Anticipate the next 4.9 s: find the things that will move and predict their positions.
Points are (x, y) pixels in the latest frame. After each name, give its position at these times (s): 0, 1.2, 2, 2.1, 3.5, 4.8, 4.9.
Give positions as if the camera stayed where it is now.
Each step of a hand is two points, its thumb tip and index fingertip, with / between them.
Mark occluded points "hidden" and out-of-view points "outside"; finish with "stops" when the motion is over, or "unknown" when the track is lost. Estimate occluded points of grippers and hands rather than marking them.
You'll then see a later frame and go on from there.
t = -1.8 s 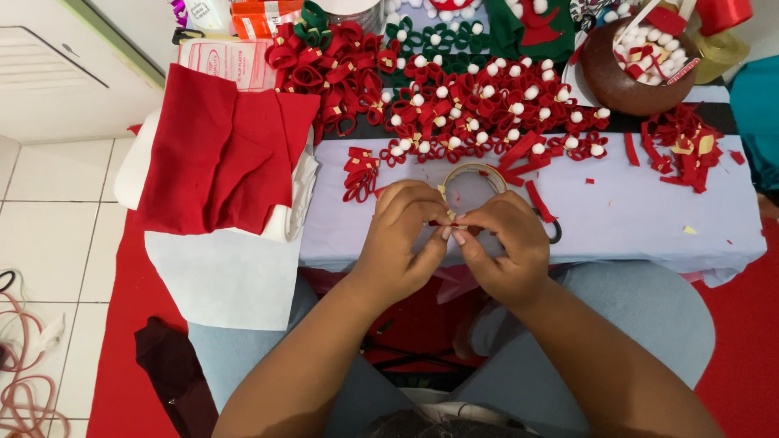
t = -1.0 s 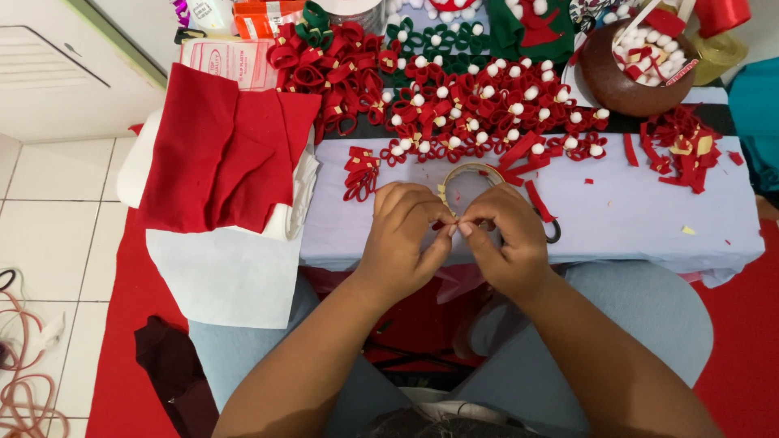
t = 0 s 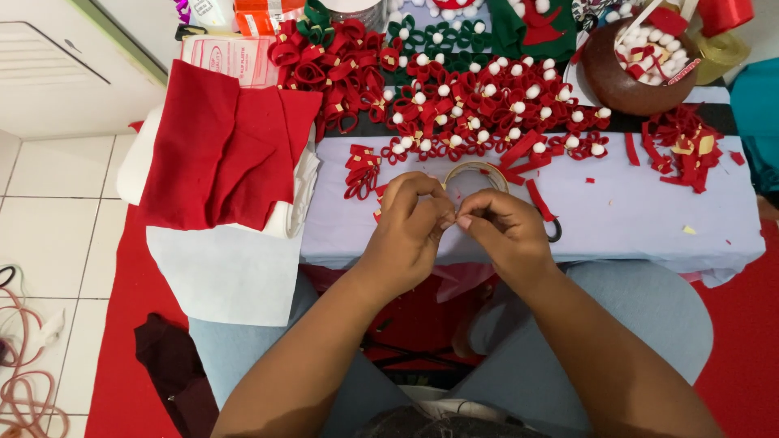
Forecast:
red felt strip: (455, 219) (471, 220) (466, 217) (467, 216) (440, 211) hidden hidden
left hand: (448, 213)/(450, 218) (464, 228)/(443, 212) (456, 216)/(458, 211) (455, 214)/(458, 211) (438, 196)/(442, 194) (381, 165)/(388, 161) (384, 166)/(391, 163)
right hand: (461, 214)/(454, 217) (470, 235)/(467, 226) (468, 225)/(458, 204) (470, 219)/(456, 203) (465, 230)/(446, 231) (527, 203)/(538, 205) (528, 202)/(536, 203)

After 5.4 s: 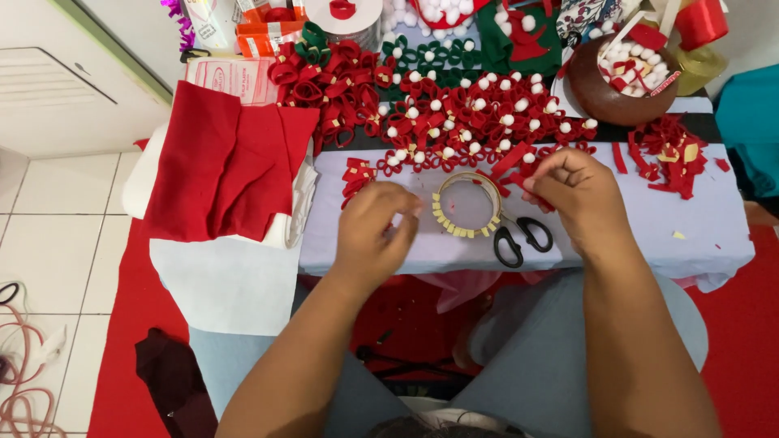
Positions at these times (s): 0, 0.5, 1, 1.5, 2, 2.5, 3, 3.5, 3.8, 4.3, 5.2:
red felt strip: (533, 190) (462, 234) (459, 233) (439, 222) (444, 233) (441, 212) (444, 216) (447, 224) (451, 213) (448, 208) (447, 216)
left hand: (415, 206)/(422, 202) (444, 230)/(457, 228) (448, 229)/(452, 222) (425, 215)/(428, 208) (439, 221)/(436, 201) (438, 216)/(437, 193) (440, 222)/(446, 197) (438, 224)/(447, 192) (453, 230)/(437, 177) (445, 225)/(432, 178) (438, 227)/(431, 174)
right hand: (530, 181)/(533, 177) (469, 237)/(462, 200) (465, 248)/(454, 209) (496, 291)/(481, 291) (463, 235)/(449, 231) (454, 222)/(448, 224) (455, 213)/(452, 220) (452, 224)/(448, 212) (455, 217)/(455, 213) (454, 216)/(453, 205) (454, 228)/(447, 201)

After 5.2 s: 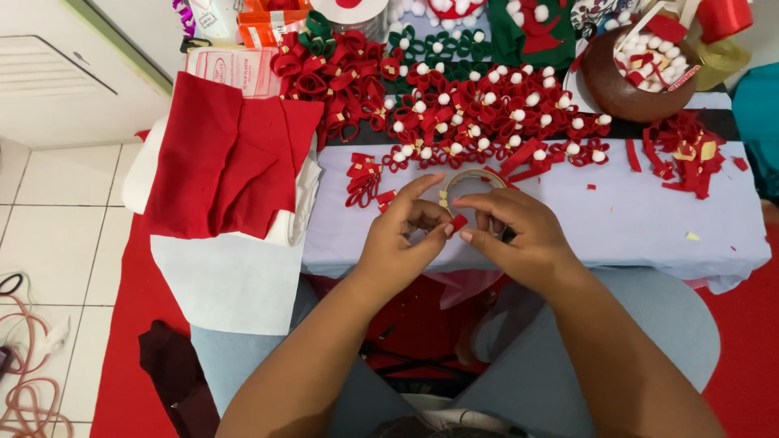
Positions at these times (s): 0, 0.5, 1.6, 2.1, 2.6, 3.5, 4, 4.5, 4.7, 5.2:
red felt strip: (458, 223) (461, 227) (455, 222) (438, 207) (439, 207) (446, 223) (448, 225) (449, 228) (450, 227) (432, 202)
left hand: (446, 230)/(439, 176) (449, 232)/(440, 171) (455, 228)/(448, 180) (434, 211)/(426, 174) (436, 213)/(430, 176) (450, 226)/(444, 179) (452, 231)/(448, 182) (453, 232)/(449, 182) (453, 232)/(451, 190) (429, 209)/(416, 170)
right hand: (462, 231)/(456, 203) (464, 231)/(455, 214) (466, 216)/(462, 213) (522, 204)/(521, 211) (509, 206)/(512, 213) (465, 227)/(472, 229) (464, 227)/(470, 229) (465, 224)/(470, 227) (464, 220)/(470, 223) (455, 206)/(458, 206)

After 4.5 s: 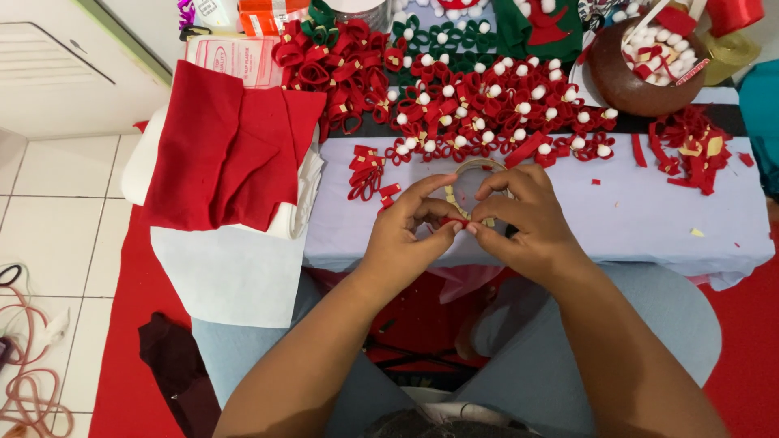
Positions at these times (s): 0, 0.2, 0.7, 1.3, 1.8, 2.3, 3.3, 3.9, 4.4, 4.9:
red felt strip: (454, 224) (456, 224) (438, 197) (448, 208) (453, 207) (455, 209) (452, 204) (455, 202) (378, 165) (375, 166)
left hand: (459, 228)/(455, 177) (459, 229)/(457, 186) (435, 205)/(422, 165) (448, 211)/(434, 171) (448, 211)/(431, 167) (451, 213)/(437, 173) (447, 208)/(425, 167) (445, 208)/(434, 168) (368, 172)/(348, 123) (364, 166)/(368, 138)
right hand: (471, 221)/(475, 223) (469, 216)/(475, 219) (461, 202)/(464, 202) (462, 200)/(463, 200) (460, 205)/(466, 198) (462, 209)/(466, 205) (464, 201)/(468, 195) (465, 202)/(465, 194) (554, 150)/(551, 149) (558, 175)/(552, 172)

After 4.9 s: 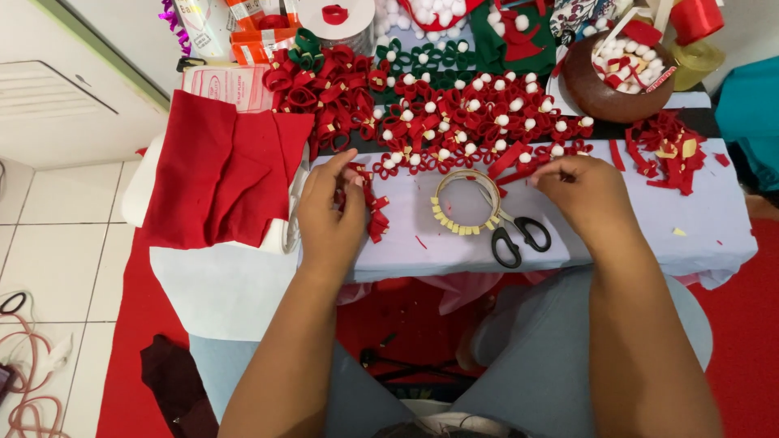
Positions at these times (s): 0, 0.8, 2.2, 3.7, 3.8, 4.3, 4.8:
red felt strip: (499, 191) (486, 184) (457, 221) (446, 225) (451, 218) (444, 211) (442, 212)
left hand: (351, 180)/(354, 153) (396, 200)/(413, 187) (451, 230)/(452, 213) (438, 221)/(440, 216) (437, 218)/(439, 213) (436, 210)/(436, 206) (440, 214)/(443, 207)
right hand: (539, 181)/(534, 179) (496, 198)/(502, 192) (454, 234)/(462, 239) (436, 237)/(445, 206) (441, 220)/(445, 207) stops

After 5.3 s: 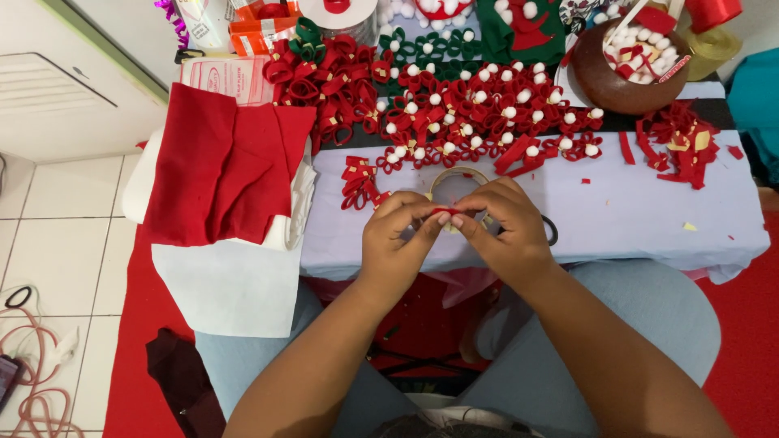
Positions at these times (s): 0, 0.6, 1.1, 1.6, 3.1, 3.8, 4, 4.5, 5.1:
red felt strip: (446, 212) (459, 228) (429, 211) (438, 214) (450, 243) (438, 210) (437, 218) (443, 226) (442, 226)
left hand: (444, 213)/(445, 206) (454, 231)/(456, 228) (425, 209)/(428, 213) (432, 213)/(436, 213) (442, 239)/(447, 238) (431, 208)/(432, 189) (429, 217)/(430, 192) (439, 223)/(438, 194) (437, 223)/(437, 194)
right hand: (451, 211)/(454, 209) (468, 218)/(465, 218) (489, 234)/(487, 213) (484, 213)/(484, 213) (456, 240)/(448, 242) (464, 208)/(458, 204) (465, 215)/(462, 209) (452, 212)/(447, 218) (452, 214)/(446, 223)

